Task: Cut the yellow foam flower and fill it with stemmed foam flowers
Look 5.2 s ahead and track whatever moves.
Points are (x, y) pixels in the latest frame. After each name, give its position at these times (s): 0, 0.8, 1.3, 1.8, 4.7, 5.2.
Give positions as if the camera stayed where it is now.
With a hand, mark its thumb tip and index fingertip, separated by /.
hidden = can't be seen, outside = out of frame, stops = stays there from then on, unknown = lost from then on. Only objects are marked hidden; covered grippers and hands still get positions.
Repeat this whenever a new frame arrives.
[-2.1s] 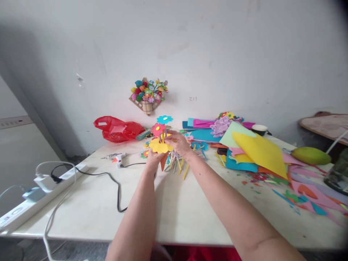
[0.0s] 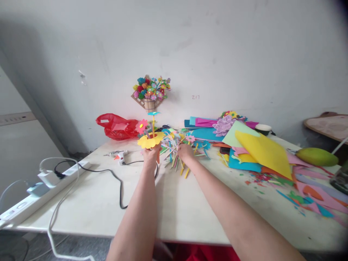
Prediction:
pink stemmed foam flower: (190, 138) (190, 138) (190, 138) (172, 119) (127, 130) hidden
left hand: (161, 142)/(158, 141) (157, 141)/(153, 139) (158, 141)/(154, 140) (161, 144)/(154, 139) (154, 142)/(150, 139) (162, 144)/(158, 139)
right hand: (179, 150)/(178, 150) (171, 148)/(170, 150) (172, 150)/(169, 149) (175, 140)/(172, 141) (181, 140)/(180, 136) (165, 135)/(164, 141)

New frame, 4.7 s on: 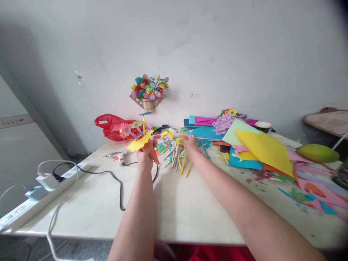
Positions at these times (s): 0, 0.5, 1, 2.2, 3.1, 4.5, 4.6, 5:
pink stemmed foam flower: (126, 130) hidden hidden (132, 133) (148, 128) stops
left hand: (153, 142)/(149, 139) (161, 144)/(157, 139) (169, 146)/(164, 141) (155, 144)/(157, 140) (163, 148)/(165, 146) (165, 148)/(166, 142) stops
right hand: (181, 139)/(180, 136) (164, 135)/(163, 141) (169, 135)/(169, 138) (177, 140)/(176, 141) (188, 135)/(184, 135) (171, 135)/(178, 143) (170, 137)/(177, 144) (170, 136)/(173, 143)

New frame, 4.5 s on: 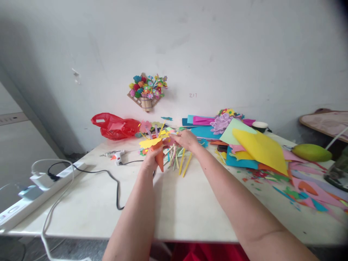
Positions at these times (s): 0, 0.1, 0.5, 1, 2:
right hand: (168, 135)/(176, 143) (168, 136)/(174, 144) (167, 136)/(171, 143) (169, 138)/(171, 143) (178, 141)/(173, 137)

